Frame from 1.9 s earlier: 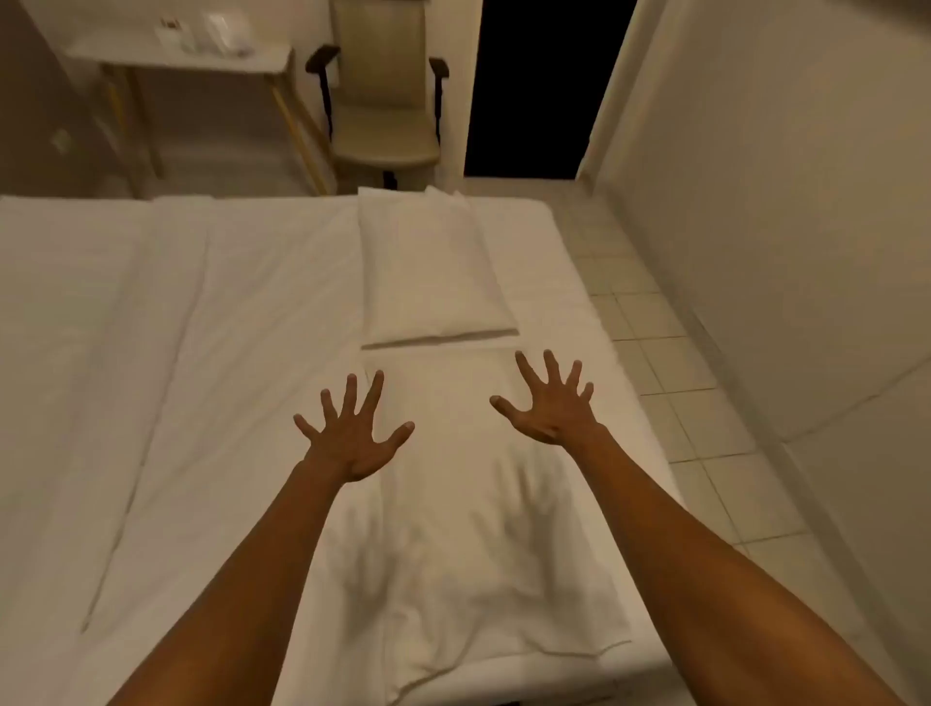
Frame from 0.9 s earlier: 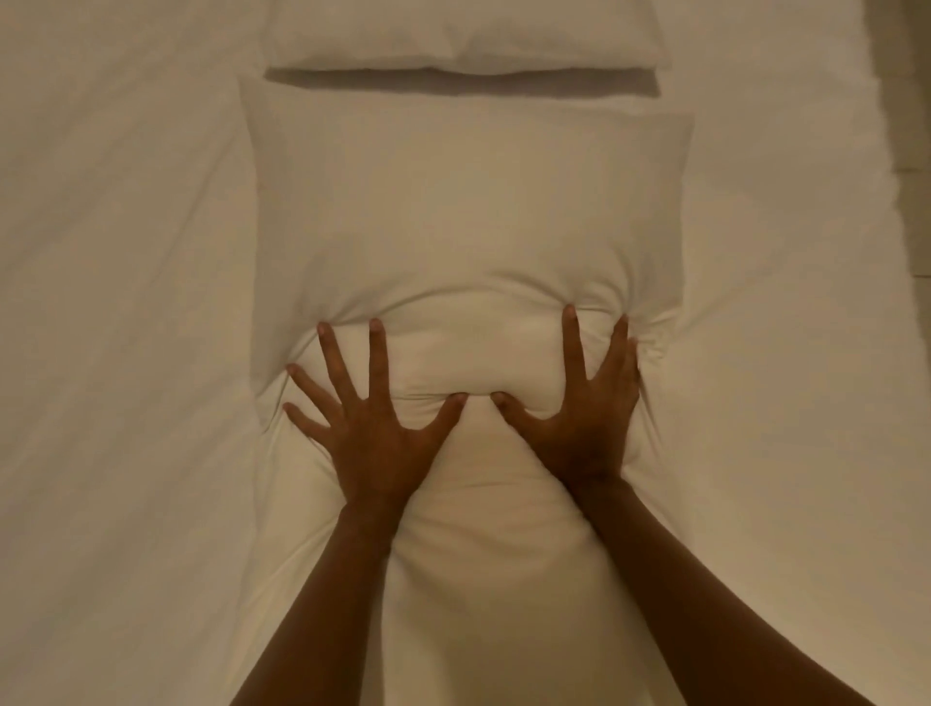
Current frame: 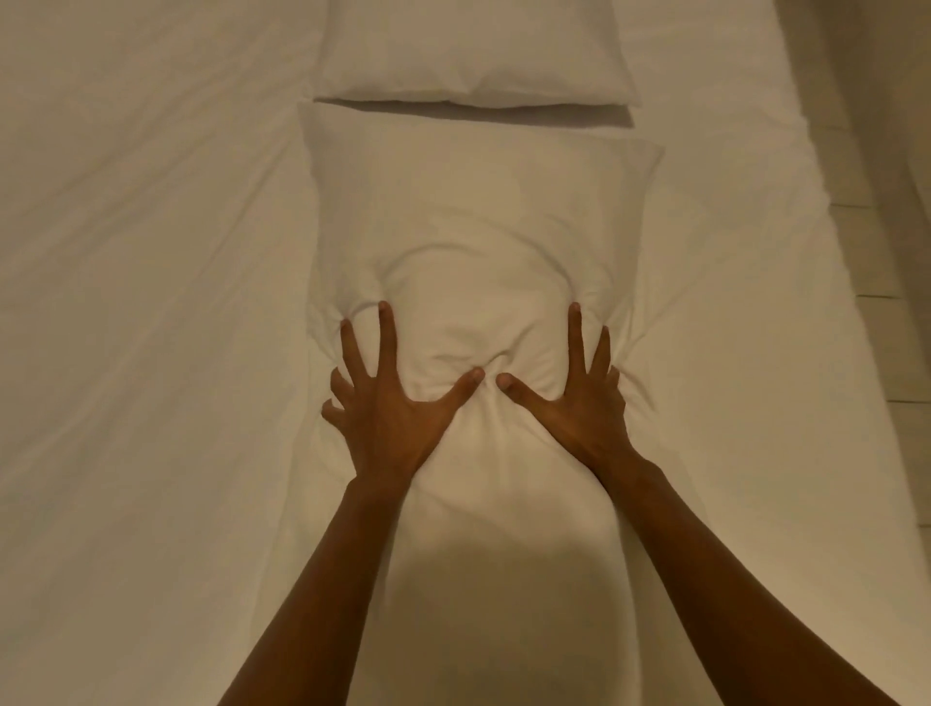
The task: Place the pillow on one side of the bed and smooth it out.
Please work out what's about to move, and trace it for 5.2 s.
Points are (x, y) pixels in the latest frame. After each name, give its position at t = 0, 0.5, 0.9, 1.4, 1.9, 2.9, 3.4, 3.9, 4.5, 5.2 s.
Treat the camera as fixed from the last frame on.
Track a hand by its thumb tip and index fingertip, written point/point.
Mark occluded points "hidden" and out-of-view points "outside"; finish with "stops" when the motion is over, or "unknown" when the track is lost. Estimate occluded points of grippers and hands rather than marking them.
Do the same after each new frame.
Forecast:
white pillow: (480, 429) (478, 424) (473, 423) (475, 434) (377, 356) hidden hidden hidden hidden outside
left hand: (479, 371)/(384, 308) (469, 366)/(363, 316) (446, 363)/(403, 328) (424, 367)/(412, 347) (28, 99)/outside unknown
right hand: (499, 376)/(576, 305) (481, 385)/(562, 304) (484, 373)/(551, 305) (505, 368)/(543, 310) (480, 173)/outside unknown

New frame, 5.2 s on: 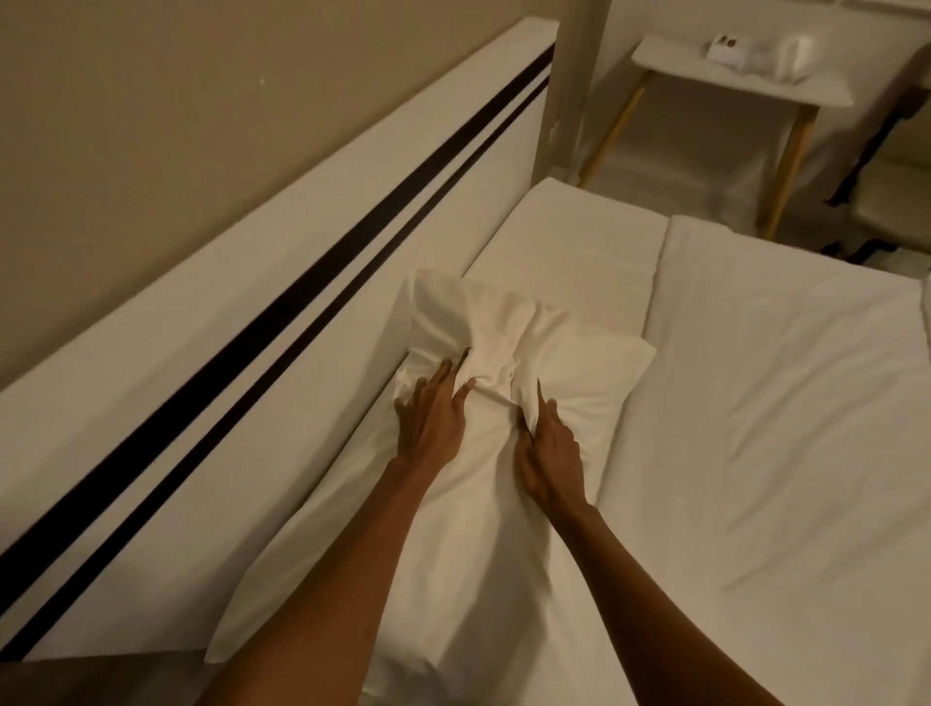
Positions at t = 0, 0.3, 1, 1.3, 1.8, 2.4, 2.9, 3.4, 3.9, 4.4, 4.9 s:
white pillow: (473, 488) (449, 471) (439, 465) stops
left hand: (466, 382)/(457, 356) (446, 374)/(439, 356) (419, 401)/(395, 375) (416, 418)/(388, 396) (399, 421)/(377, 402) (425, 394)/(411, 370) (450, 407)/(450, 379) (437, 433)/(436, 404) (394, 469)/(393, 436) (383, 480)/(381, 441) (487, 591)/(488, 504)
right hand: (519, 416)/(533, 375) (491, 407)/(503, 375) (462, 392)/(489, 358) (485, 387)/(491, 359) (450, 367)/(451, 343) (456, 366)/(459, 341) (502, 404)/(522, 387) (487, 449)/(511, 426) (460, 477)/(488, 451) (460, 490)/(497, 456) (612, 597)/(680, 544)

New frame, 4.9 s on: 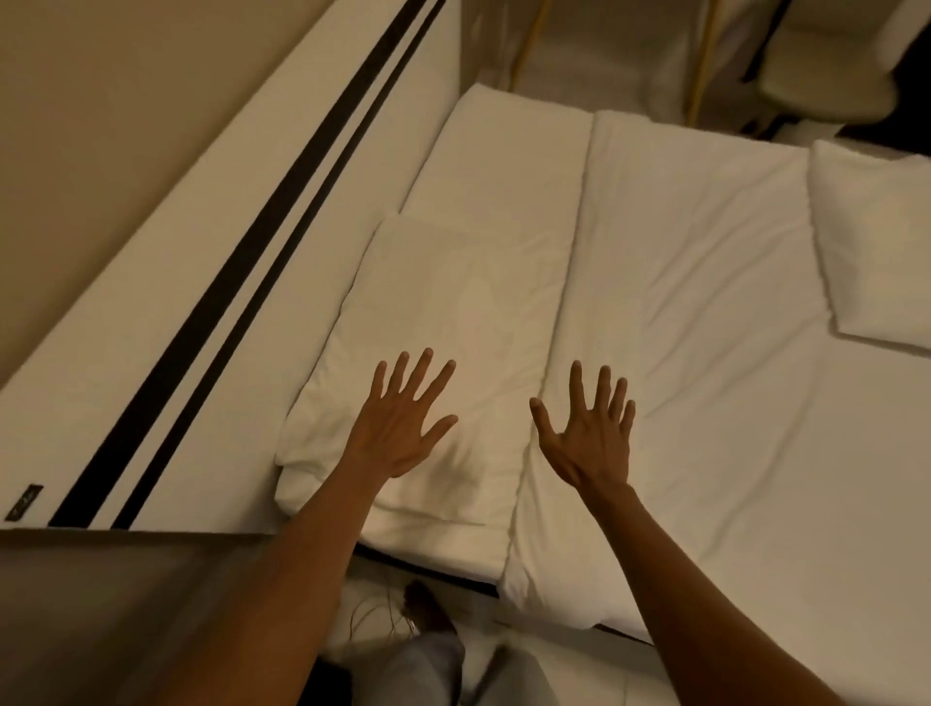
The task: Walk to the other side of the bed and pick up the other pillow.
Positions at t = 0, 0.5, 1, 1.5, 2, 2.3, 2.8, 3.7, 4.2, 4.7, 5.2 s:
left hand: (453, 413)/(446, 359) (733, 493)/(716, 421) outside outside outside outside outside outside outside outside outside
right hand: (537, 402)/(582, 364) (831, 547)/(879, 502) outside outside outside outside outside outside outside outside outside

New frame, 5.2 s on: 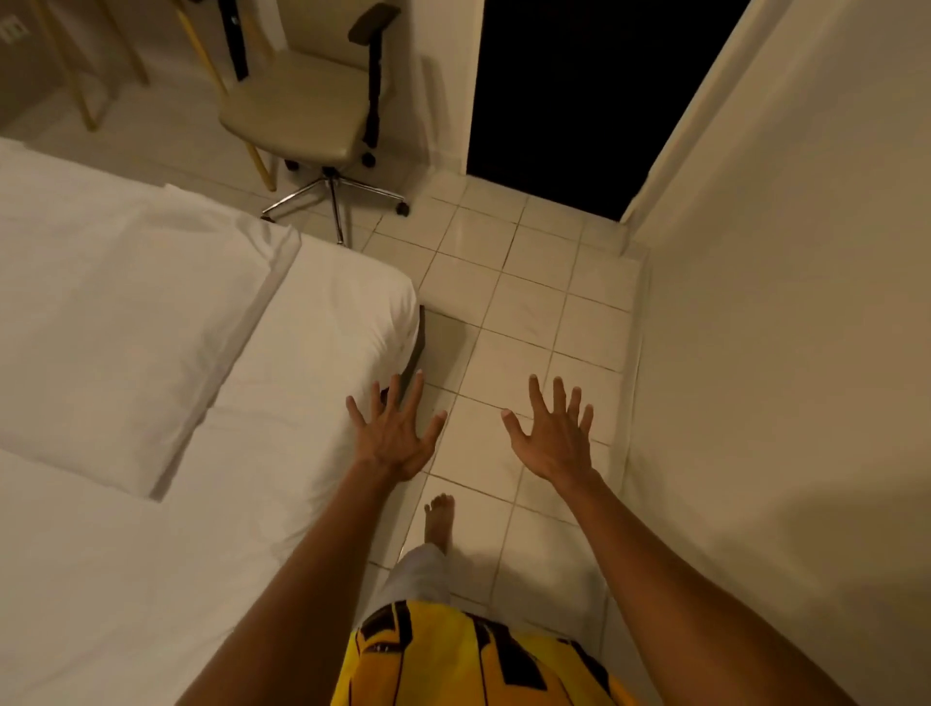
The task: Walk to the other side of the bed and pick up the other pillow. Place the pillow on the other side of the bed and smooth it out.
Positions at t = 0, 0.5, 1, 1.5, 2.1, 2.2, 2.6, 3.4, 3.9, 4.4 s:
white pillow: (124, 342) (124, 342) (124, 342) (124, 342) (124, 342) (124, 342) (124, 342) (124, 342) (124, 342) (152, 323)
left hand: (443, 413)/(419, 371) (488, 267)/(464, 234) (519, 183)/(488, 163) (456, 110)/(425, 95) (380, 75)/(345, 68) (365, 73)/(331, 69) (274, 74)/(239, 89) (138, 101)/(121, 132) (129, 181)/(126, 213) (140, 334)/(150, 369)
right hand: (508, 412)/(538, 378) (534, 273)/(553, 246) (544, 196)/(546, 163) (494, 102)/(490, 76) (397, 68)/(375, 50) (381, 68)/(355, 52) (289, 66)/(257, 53) (129, 95)/(82, 95) (89, 170)/(33, 179) (117, 329)/(60, 344)

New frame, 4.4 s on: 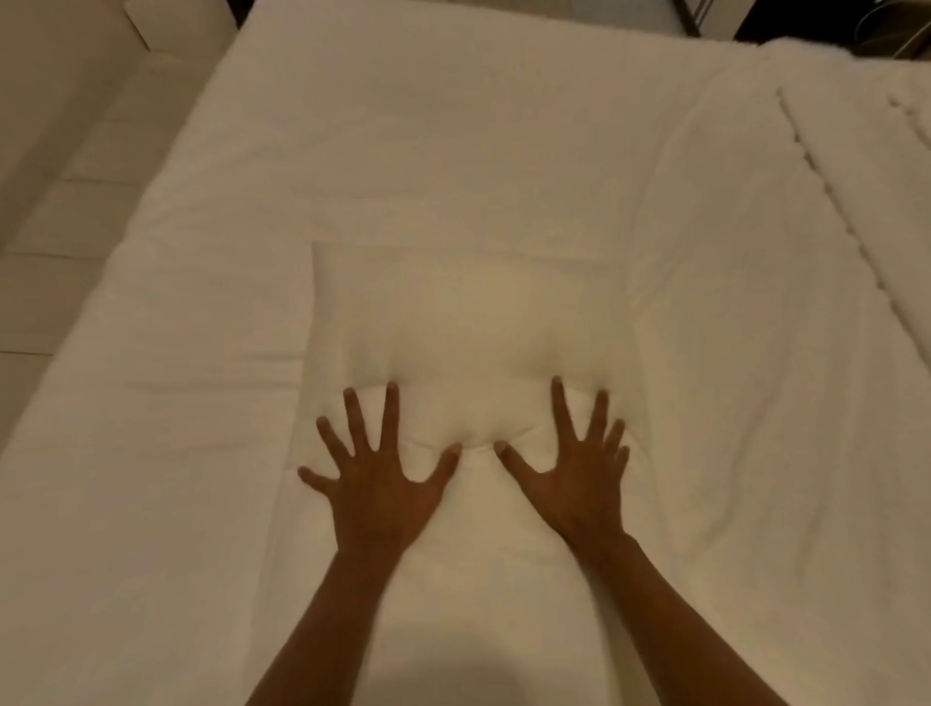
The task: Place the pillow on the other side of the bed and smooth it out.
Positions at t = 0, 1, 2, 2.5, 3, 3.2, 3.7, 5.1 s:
white pillow: (465, 488) (470, 515) (475, 506) (486, 548) (596, 661) hidden hidden hidden
left hand: (460, 450)/(390, 387) (447, 470)/(364, 411) (427, 463)/(406, 423) (423, 492)/(403, 452) (356, 471)/(349, 281) unknown
right hand: (500, 440)/(563, 379) (519, 476)/(582, 410) (515, 469)/(536, 430) (549, 498)/(550, 448) outside/(904, 339) unknown

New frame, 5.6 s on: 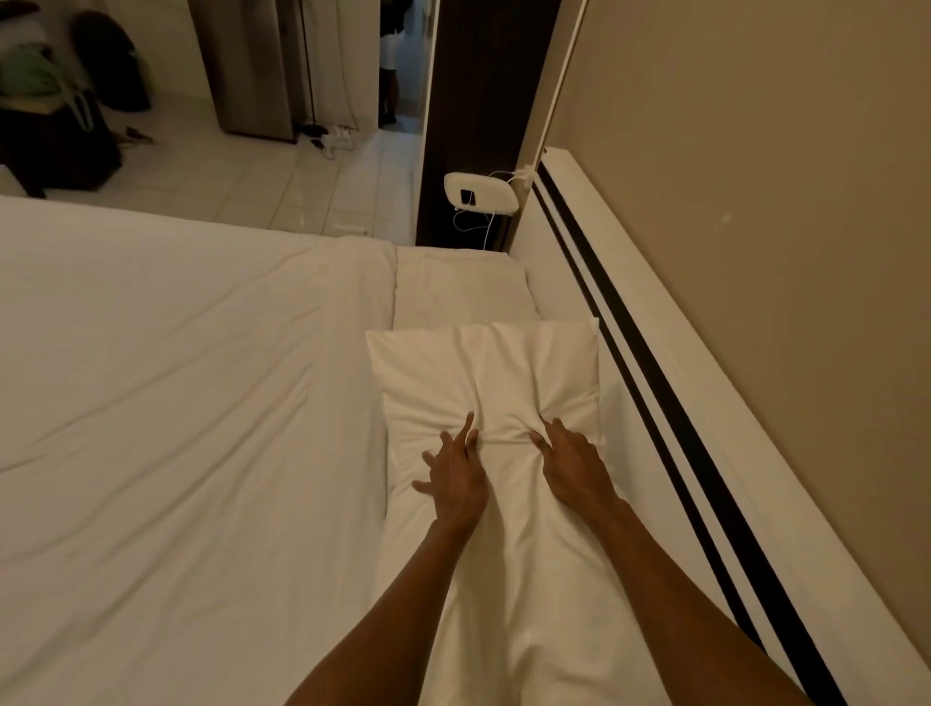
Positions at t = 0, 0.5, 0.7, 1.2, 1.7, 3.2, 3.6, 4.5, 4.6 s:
white pillow: (506, 502) (520, 514) (526, 517) (531, 531) (523, 543) (515, 539) stops
left hand: (466, 435)/(468, 418) (507, 456)/(501, 449) (506, 463)/(502, 460) (508, 460)/(503, 458) (503, 504)/(488, 483) (503, 453)/(495, 434) (494, 477)/(482, 456) (511, 556)/(499, 528) (524, 563)/(513, 533)
right hand: (534, 432)/(539, 420) (558, 458)/(558, 449) (552, 466)/(554, 458) (553, 459)/(556, 453) (548, 504)/(555, 481) (527, 452)/(532, 431) (537, 494)/(545, 467) (563, 539)/(568, 511) (558, 551)/(562, 521)

